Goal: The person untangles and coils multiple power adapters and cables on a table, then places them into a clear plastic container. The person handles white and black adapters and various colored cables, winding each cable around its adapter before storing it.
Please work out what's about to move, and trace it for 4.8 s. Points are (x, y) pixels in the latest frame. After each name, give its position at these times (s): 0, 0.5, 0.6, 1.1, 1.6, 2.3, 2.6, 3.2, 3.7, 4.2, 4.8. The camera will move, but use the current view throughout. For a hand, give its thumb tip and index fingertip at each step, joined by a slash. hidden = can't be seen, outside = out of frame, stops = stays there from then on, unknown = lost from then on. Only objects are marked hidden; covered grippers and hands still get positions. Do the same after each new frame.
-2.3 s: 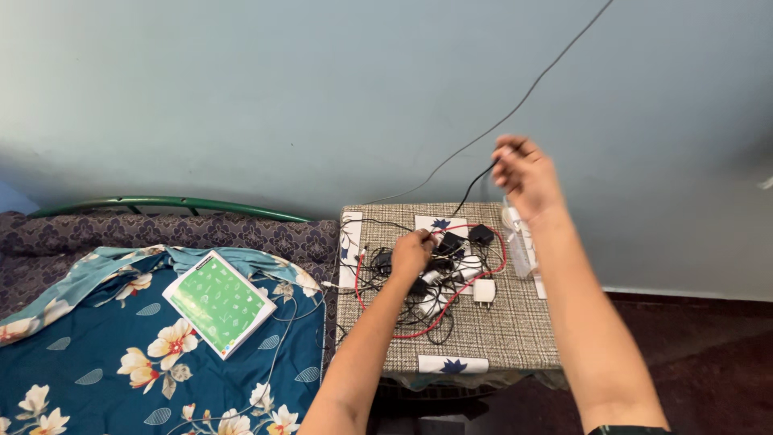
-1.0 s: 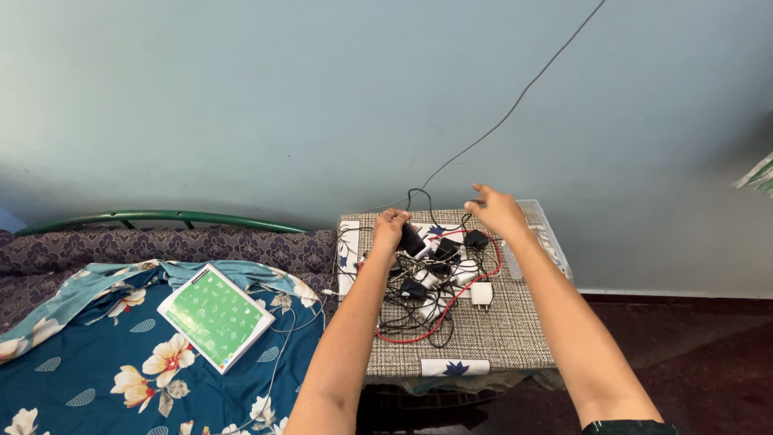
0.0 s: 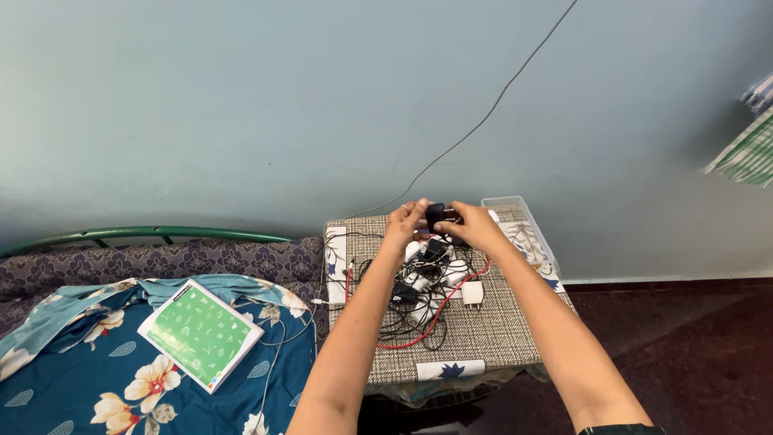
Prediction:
black power adapter with cable: (436, 216) (431, 224) (432, 225) (414, 214) (401, 212) (433, 216) (447, 220) (467, 231) (470, 222) (470, 219) (463, 217)
left hand: (423, 203)/(430, 206) (423, 217)/(424, 207) (422, 217)/(424, 209) (404, 210)/(402, 204) (390, 209)/(385, 206) (423, 212)/(418, 207) (437, 216)/(436, 209) (458, 227)/(460, 222) (463, 223)/(459, 216) (462, 223)/(452, 217) (452, 221)/(442, 217)
right hand: (436, 227)/(446, 215) (453, 229)/(456, 230) (454, 228)/(457, 227) (465, 231)/(470, 226) (492, 225)/(494, 227) (459, 216)/(458, 211) (477, 210)/(478, 207) (473, 207)/(475, 204) (474, 225)/(463, 218) (473, 229)/(472, 239) (472, 240)/(469, 252)

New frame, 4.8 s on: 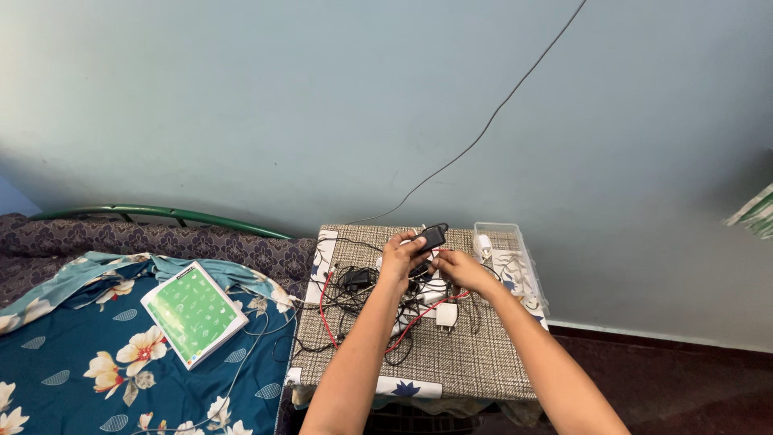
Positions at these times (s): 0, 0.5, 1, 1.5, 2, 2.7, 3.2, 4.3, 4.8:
black power adapter with cable: (431, 237) (421, 247) (422, 265) (425, 251) (419, 241) (411, 251) (407, 261) (430, 249) (415, 232)
left hand: (420, 239)/(414, 235) (417, 247)/(409, 235) (415, 266)/(415, 253) (408, 248)/(408, 240) (407, 246)/(406, 236) (405, 255)/(400, 243) (408, 273)/(406, 254) (414, 254)/(412, 238) (406, 239)/(399, 229)
right hand: (435, 261)/(433, 272) (433, 256)/(437, 256) (424, 243)/(428, 240) (439, 248)/(433, 239) (420, 260)/(425, 261) (413, 273)/(416, 268) (415, 269)/(419, 260) (442, 253)/(436, 247) (424, 250)/(426, 252)

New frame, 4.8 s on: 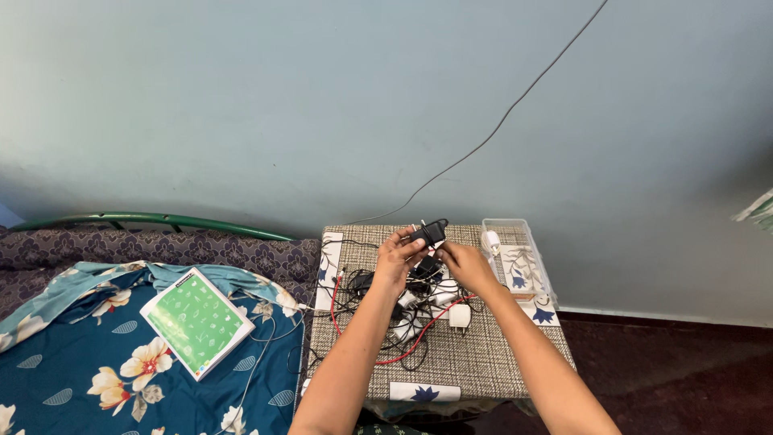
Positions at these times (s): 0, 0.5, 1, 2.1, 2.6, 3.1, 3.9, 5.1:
black power adapter with cable: (430, 234) (401, 217) (359, 207) (413, 242) (434, 249) (446, 246) (436, 234) (425, 238)
left hand: (421, 243)/(412, 231) (394, 227)/(383, 217) (355, 220)/(342, 210) (413, 251)/(407, 234) (427, 258)/(425, 239) (435, 251)/(432, 236) (424, 240)/(417, 231) (425, 245)/(417, 232)
right hand: (440, 253)/(442, 254) (417, 251)/(417, 244) (407, 249)/(403, 239) (419, 258)/(423, 251) (435, 235)/(439, 226) (446, 231)/(446, 230) (431, 256)/(442, 247) (434, 250)/(442, 243)

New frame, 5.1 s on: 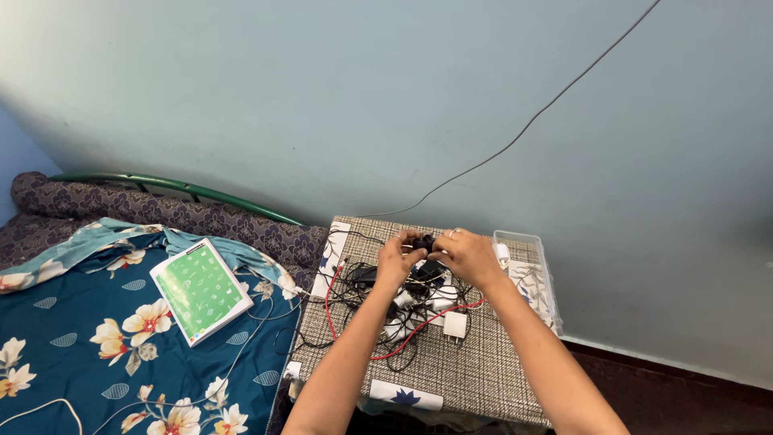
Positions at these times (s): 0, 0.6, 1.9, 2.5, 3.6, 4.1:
black power adapter with cable: (424, 244) (437, 264) (426, 245) (429, 257) (445, 260) (429, 242)
left hand: (424, 252)/(419, 236) (426, 268)/(430, 251) (419, 250)/(410, 238) (428, 260)/(427, 246) (438, 272)/(442, 241) (420, 249)/(417, 239)
right hand: (429, 257)/(439, 251) (439, 243)/(445, 239) (433, 273)/(435, 265) (440, 267)/(448, 260) (458, 259)/(448, 255) (461, 251)/(450, 252)

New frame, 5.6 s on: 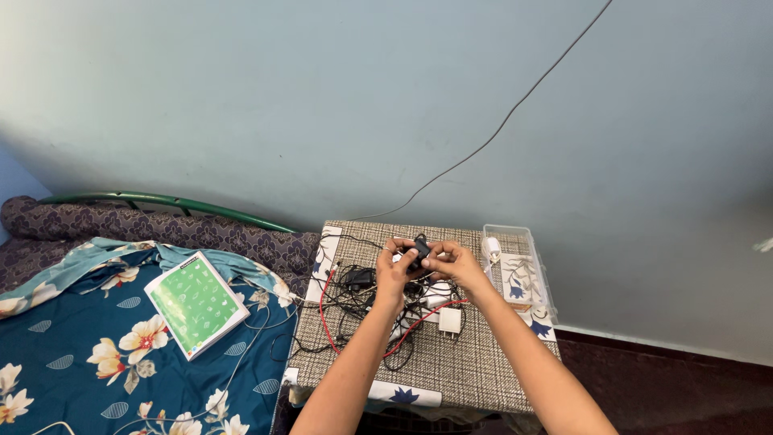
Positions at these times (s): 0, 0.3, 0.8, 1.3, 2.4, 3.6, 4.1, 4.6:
black power adapter with cable: (419, 250) (424, 251) (427, 253) (427, 251) (424, 246) (429, 235) (438, 235) (459, 244)
left hand: (414, 251)/(411, 246) (415, 252)/(414, 248) (414, 249)/(414, 248) (416, 256)/(416, 250) (419, 252)/(413, 248) (431, 250)/(425, 230) (431, 250)/(420, 233) (438, 251)/(438, 231)
right hand: (427, 261)/(432, 262) (425, 264)/(433, 254) (427, 262)/(437, 240) (430, 259)/(436, 240) (436, 249)/(440, 251) (445, 241)/(449, 246) (455, 247)/(453, 241) (459, 247)/(458, 242)

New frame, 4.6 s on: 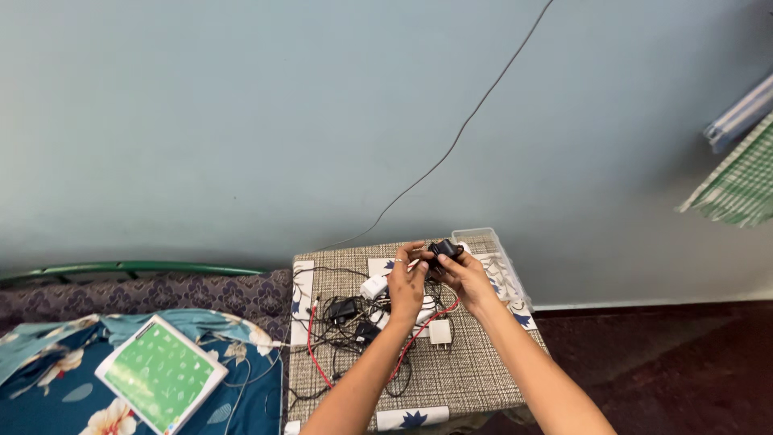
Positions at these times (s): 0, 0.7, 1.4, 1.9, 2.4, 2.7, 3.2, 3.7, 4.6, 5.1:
black power adapter with cable: (443, 253) (464, 262) (495, 257) (489, 265) (488, 257) (488, 255) (485, 252) (486, 246) stops
left hand: (425, 264)/(422, 245) (451, 269)/(448, 260) (497, 275)/(486, 261) (491, 280)/(485, 268) (488, 276)/(486, 265) (487, 275)/(484, 265) (485, 275)/(483, 265) (490, 278)/(494, 271) stops
right hand: (444, 256)/(440, 251) (476, 261)/(477, 257) (503, 262)/(506, 252) (494, 277)/(495, 258) (494, 273)/(491, 254) (491, 275)/(486, 258) (495, 262)/(488, 247) (491, 265)/(479, 246) (497, 250)/(494, 244) (506, 244)/(504, 237)

